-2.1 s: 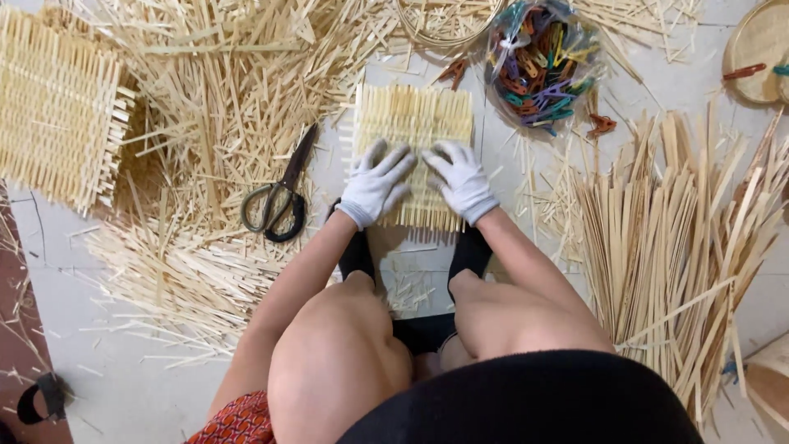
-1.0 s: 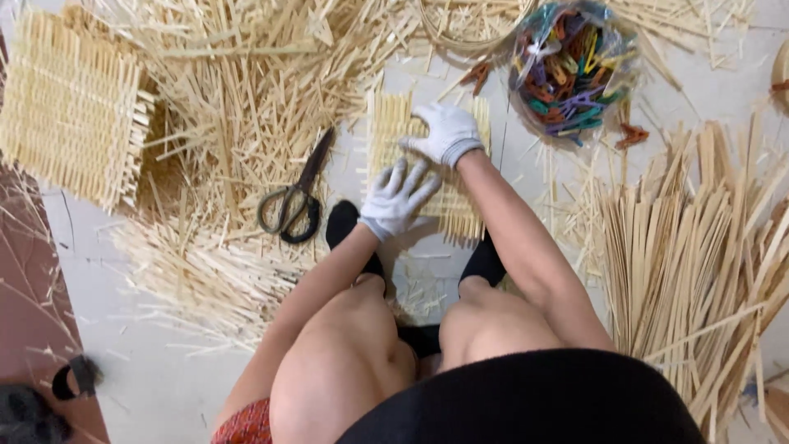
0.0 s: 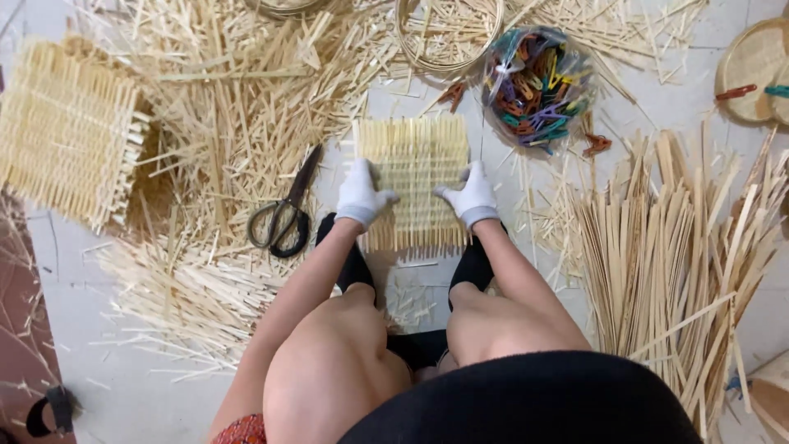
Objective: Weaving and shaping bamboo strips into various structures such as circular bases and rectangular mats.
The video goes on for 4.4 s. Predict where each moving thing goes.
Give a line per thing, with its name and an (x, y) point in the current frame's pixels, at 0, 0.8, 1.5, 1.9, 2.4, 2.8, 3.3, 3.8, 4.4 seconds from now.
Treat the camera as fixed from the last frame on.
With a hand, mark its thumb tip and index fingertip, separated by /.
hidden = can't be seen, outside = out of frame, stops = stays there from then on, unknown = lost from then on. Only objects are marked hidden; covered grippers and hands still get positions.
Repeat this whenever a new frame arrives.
woven bamboo mat: (413, 185) (413, 190) (411, 180) (415, 179) (415, 181) (416, 182) (437, 200) stops
bamboo hoop: (449, 22) (449, 22) (449, 22) (449, 22) (449, 22) (449, 22) (449, 22) (481, 15) (476, 34)
left hand: (396, 197)/(372, 176) (395, 190)/(366, 177) (349, 218)/(350, 227) (339, 216)/(332, 217) (354, 224)/(355, 229) (219, 265)/(215, 260) (233, 303)/(193, 308) (312, 263)/(285, 244) (337, 267)/(318, 246)
right hand: (435, 190)/(466, 176) (426, 182)/(443, 156) (396, 228)/(399, 146) (395, 227)/(402, 145) (395, 228)/(401, 147) (397, 229)/(400, 147) (421, 191)/(430, 148) (489, 70)/(488, 69) (510, 35)/(520, 29)

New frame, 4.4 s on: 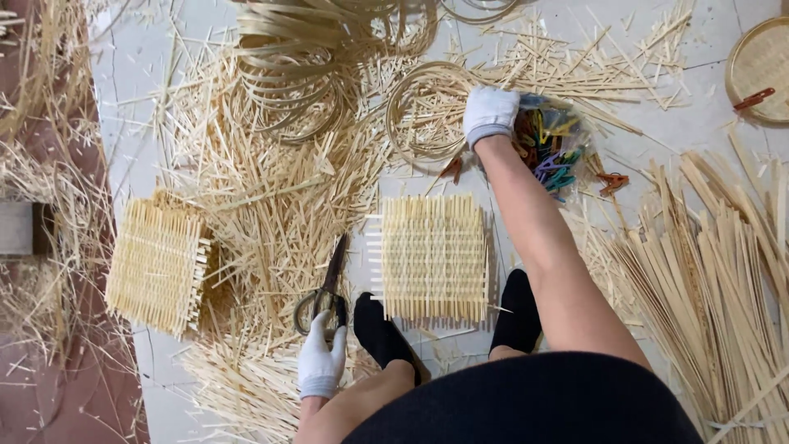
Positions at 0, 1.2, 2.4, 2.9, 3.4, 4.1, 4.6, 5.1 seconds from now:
woven bamboo mat: (433, 260) (433, 260) (408, 236) (408, 232) (410, 238) (413, 277) (408, 286) (412, 285)
bamboo hoop: (438, 111) (420, 233) (408, 235) (407, 232) (410, 235) (413, 280) stops
bamboo hoop: (441, 109) (429, 86) stops
left hand: (343, 329)/(326, 311) (333, 231)/(326, 206) (367, 234)/(362, 219) (367, 230)/(365, 219) (371, 232)/(367, 211) (373, 278)/(370, 258) (373, 272)/(368, 258) (404, 251)/(407, 239)
right hand: (472, 104)/(480, 97) (470, 154)/(464, 142) (447, 226)/(451, 213) (444, 226)/(449, 210) (447, 228)/(451, 211) (455, 265)/(455, 250) (438, 259)/(439, 248) (439, 253)/(428, 239)

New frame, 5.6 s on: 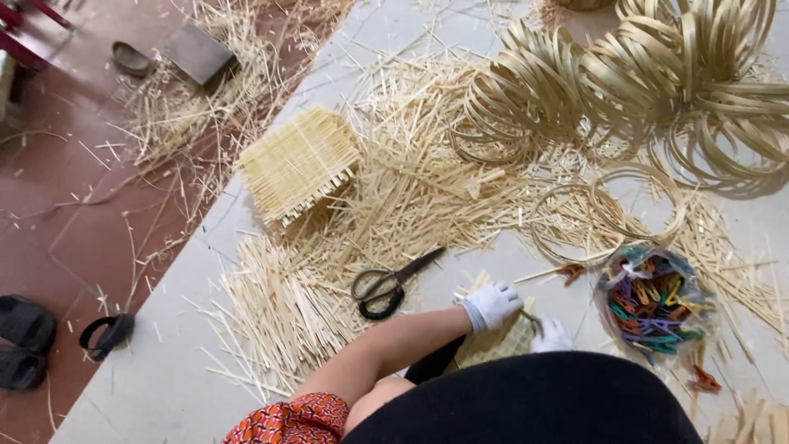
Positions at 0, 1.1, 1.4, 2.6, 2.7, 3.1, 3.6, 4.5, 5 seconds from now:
woven bamboo mat: (499, 339) (492, 337) (486, 337) (478, 335) (476, 335) (487, 332) (532, 360) (498, 327) (498, 326)
bamboo hoop: (503, 342) (494, 329) (489, 328) (480, 326) (479, 326) (491, 323) (521, 364) (495, 328) (498, 326)
left hand: (505, 316)/(516, 307) (510, 296)/(516, 288) (510, 288)/(512, 286) (468, 286)/(469, 282) (468, 285)/(468, 282) (475, 326)/(477, 318) (468, 361)/(464, 357) (504, 289)/(500, 291) (507, 295)/(516, 288)
right hand: (529, 320)/(531, 315) (528, 293)/(525, 300) (524, 288)/(521, 301) (487, 277)/(486, 284) (486, 276)/(487, 285) (476, 280)/(481, 268) (468, 300)/(479, 309) (538, 343)/(540, 346) (529, 307)/(525, 290)

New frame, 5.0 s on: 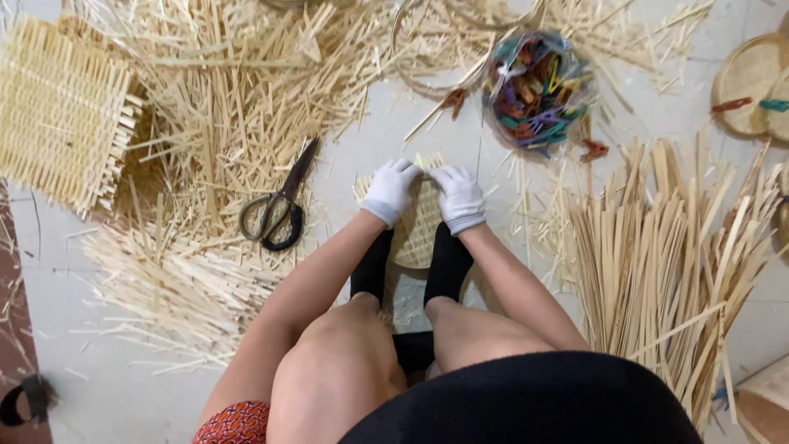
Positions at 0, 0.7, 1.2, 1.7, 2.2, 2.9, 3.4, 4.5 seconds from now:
woven bamboo mat: (418, 222) (416, 228) (413, 233) (411, 233) (432, 217) (414, 172) (429, 194) (428, 205)
bamboo hoop: (418, 222) (416, 224) (413, 233) (411, 231) (432, 218) (414, 173) (429, 194) (428, 205)
left hand: (415, 184)/(421, 173) (414, 180)/(415, 177) (389, 209)/(389, 200) (385, 205)/(386, 196) (390, 203)/(388, 199) (378, 187)/(373, 164) (411, 212)/(431, 183) (395, 238)/(394, 226)
right hand: (440, 188)/(429, 173) (424, 171)/(427, 181) (420, 181)/(421, 174) (386, 192)/(394, 195) (472, 207)/(476, 194) (460, 183)/(461, 176) (443, 203)/(446, 162) (457, 214)/(460, 218)

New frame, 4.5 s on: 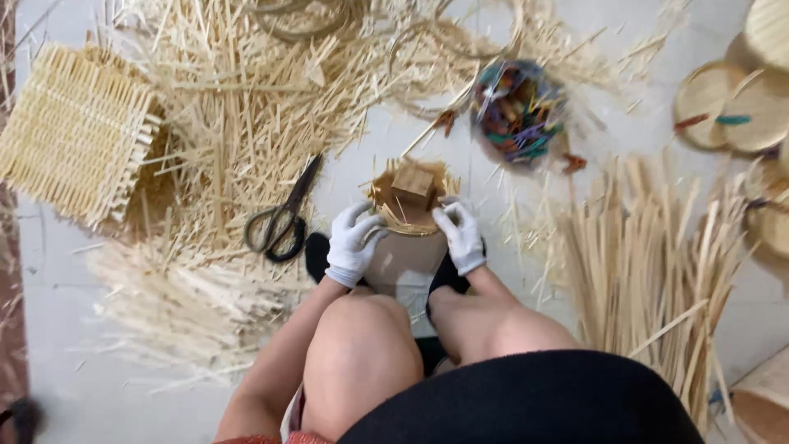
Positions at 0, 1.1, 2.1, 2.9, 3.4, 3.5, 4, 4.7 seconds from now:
woven bamboo mat: (411, 203) (414, 206) (411, 197) (410, 192) (403, 202) (400, 201) (447, 228) (407, 205)
bamboo hoop: (411, 203) (414, 206) (411, 197) (410, 193) (403, 202) (400, 201) (449, 235) (408, 208)
black scissors: (286, 213) (286, 213) (286, 213) (286, 213) (286, 213) (286, 213) (313, 232) (292, 293)
round wooden mold with block handle: (412, 189) (408, 203) (412, 191) (410, 189) (402, 199) (400, 198) (448, 215) (405, 191)
left hand: (381, 232)/(380, 221) (363, 266)/(365, 255) (410, 226)/(422, 194) (346, 208)/(353, 209) (206, 276)/(174, 272) (248, 257)/(229, 246) (318, 250)/(298, 247) (294, 293)/(297, 301)
right hand: (437, 212)/(440, 217) (396, 218)/(404, 170) (436, 156)/(436, 151) (410, 231)/(407, 222) (437, 219)/(424, 212) (436, 224)/(426, 219) (472, 237)/(477, 204) (426, 207)/(426, 182)

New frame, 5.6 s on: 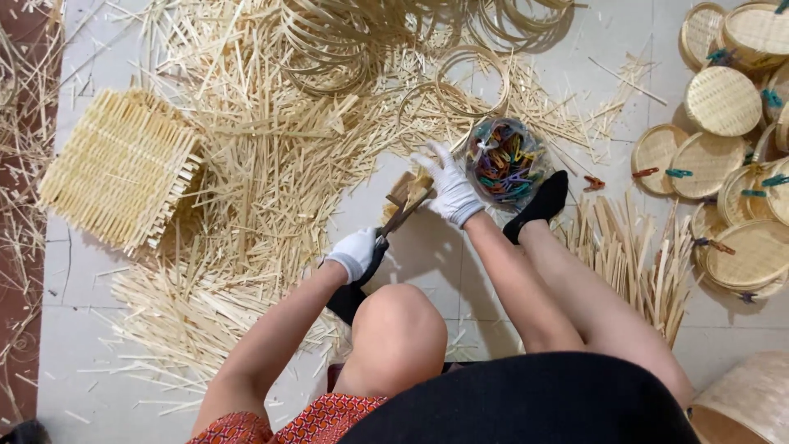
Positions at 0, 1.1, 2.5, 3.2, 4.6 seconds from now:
woven bamboo mat: (415, 195) (402, 204) (412, 190) (421, 185) (431, 185)
bamboo hoop: (418, 200) (404, 206) (416, 191) (427, 188) (433, 189)
black scissors: (383, 233) (371, 248) (373, 238) (378, 239) (381, 247)
left hand: (384, 242)/(372, 238) (370, 261)/(363, 251) (370, 255)/(370, 241) (376, 257)/(375, 242) (380, 265)/(375, 260)
right hand: (419, 207)/(411, 161) (411, 213)/(411, 172) (418, 198)/(423, 164) (433, 193)/(437, 162) (430, 205)/(431, 161)

